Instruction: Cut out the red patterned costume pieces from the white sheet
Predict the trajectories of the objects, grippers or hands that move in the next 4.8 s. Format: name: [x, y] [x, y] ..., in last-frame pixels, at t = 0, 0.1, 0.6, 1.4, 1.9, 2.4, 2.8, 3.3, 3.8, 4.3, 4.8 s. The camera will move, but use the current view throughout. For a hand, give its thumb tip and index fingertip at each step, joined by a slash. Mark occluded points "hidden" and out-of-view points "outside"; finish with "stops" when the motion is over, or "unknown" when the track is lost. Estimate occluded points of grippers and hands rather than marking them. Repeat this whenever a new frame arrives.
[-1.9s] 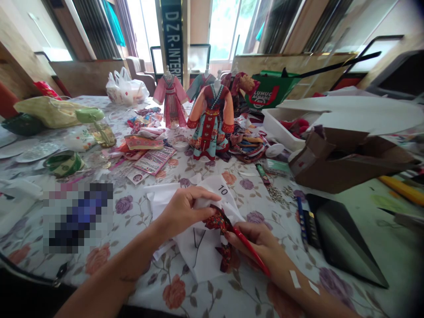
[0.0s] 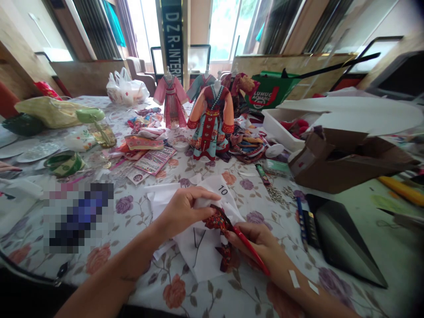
red-handled scissors: [238, 234] [239, 234] [238, 234] [239, 234] [238, 233] [241, 231] [257, 220] [275, 211] [273, 207] [270, 206] [267, 204]
white sheet with red patterned costume pieces: [207, 233] [207, 233] [207, 233] [206, 233] [206, 233] [205, 232] [212, 244] [211, 236] [207, 226] stops
left hand: [215, 210]/[221, 200] [216, 211]/[221, 199] [215, 210]/[221, 199] [215, 210]/[221, 199] [215, 211]/[222, 200] [209, 200]/[212, 186] [226, 225]/[243, 204] [215, 223]/[219, 199] [191, 177]/[187, 180] [204, 194]/[197, 189] [208, 200]/[211, 190]
right hand: [221, 234]/[232, 251] [220, 234]/[233, 251] [220, 235]/[233, 251] [222, 236]/[234, 252] [222, 238]/[233, 251] [224, 228]/[235, 248] [231, 227]/[240, 214] [246, 209]/[262, 214] [246, 204]/[258, 209] [246, 203]/[257, 206] [242, 201]/[254, 205]

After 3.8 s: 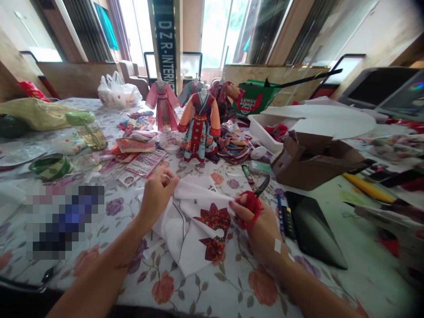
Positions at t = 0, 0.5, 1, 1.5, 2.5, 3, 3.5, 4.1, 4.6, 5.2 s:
red-handled scissors: [252, 202] [251, 202] [247, 199] [232, 190] [231, 198] [220, 223] stops
white sheet with red patterned costume pieces: [195, 223] [194, 223] [193, 222] [189, 227] [188, 227] [185, 223] stops
left hand: [180, 177]/[176, 181] [192, 193]/[186, 189] [196, 198]/[199, 189] [199, 200]/[196, 193] [200, 198]/[204, 193] [198, 194]/[201, 186] [197, 194]/[198, 183] [198, 197]/[200, 185] stops
right hand: [230, 201]/[240, 205] [230, 200]/[240, 202] [226, 198]/[236, 201] [211, 190]/[221, 193] [212, 198]/[220, 200] [208, 223]/[215, 239] [210, 219]/[213, 236] [209, 223]/[213, 236] [207, 222]/[215, 237] [204, 224]/[218, 239]

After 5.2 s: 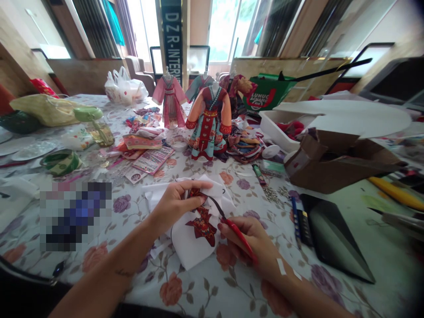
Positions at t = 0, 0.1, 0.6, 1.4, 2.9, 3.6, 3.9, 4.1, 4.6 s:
red-handled scissors: [230, 224] [230, 224] [230, 225] [229, 225] [230, 225] [243, 210] [254, 206] stops
white sheet with red patterned costume pieces: [193, 225] [193, 225] [193, 225] [193, 226] [193, 226] [198, 244] [200, 246] [200, 237] [201, 238]
left hand: [207, 198]/[212, 186] [206, 198]/[211, 185] [206, 201]/[212, 187] [207, 200]/[212, 187] [208, 198]/[207, 187] [219, 228]/[231, 215] [218, 228]/[230, 200] [218, 216]/[223, 218] [223, 223]/[229, 221]
right hand: [214, 227]/[229, 243] [215, 227]/[228, 243] [214, 229]/[228, 244] [213, 226]/[233, 246] [215, 223]/[228, 242] [222, 215]/[233, 214] [228, 209]/[242, 212] [232, 204]/[243, 209] [229, 207]/[242, 211]

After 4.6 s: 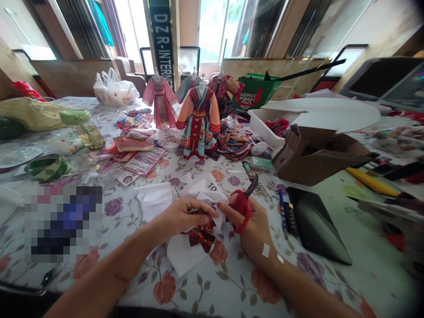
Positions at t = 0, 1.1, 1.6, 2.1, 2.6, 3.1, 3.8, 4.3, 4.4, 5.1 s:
red-handled scissors: [244, 201] [228, 213] [224, 216] stops
white sheet with red patterned costume pieces: [192, 235] [185, 219] stops
left hand: [213, 219]/[219, 217] [194, 187]/[195, 181] [195, 190]/[199, 181] [196, 193]/[202, 183] stops
right hand: [218, 203]/[231, 206] [219, 208]/[214, 225] [215, 212]/[215, 234] [215, 214]/[216, 235] [210, 220]/[213, 237] [213, 215]/[215, 235] [211, 219]/[223, 240] stops

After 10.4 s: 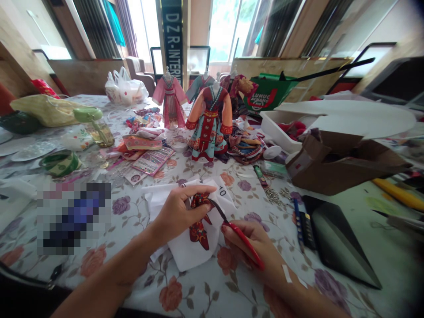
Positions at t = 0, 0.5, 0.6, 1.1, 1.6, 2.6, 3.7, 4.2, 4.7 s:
red-handled scissors: [231, 226] [231, 226] [231, 226] [231, 226] [231, 226] [230, 226] [247, 209] [261, 199] [265, 195]
white sheet with red patterned costume pieces: [193, 228] [193, 228] [193, 228] [192, 228] [192, 228] [192, 229] [202, 234] [211, 230] [209, 223]
right hand: [217, 229]/[232, 249] [217, 228]/[235, 249] [217, 228]/[234, 249] [218, 230]/[234, 249] [217, 230]/[234, 249] [216, 230]/[231, 251] [227, 212]/[232, 208] [240, 206]/[251, 204] [251, 213]/[257, 204]

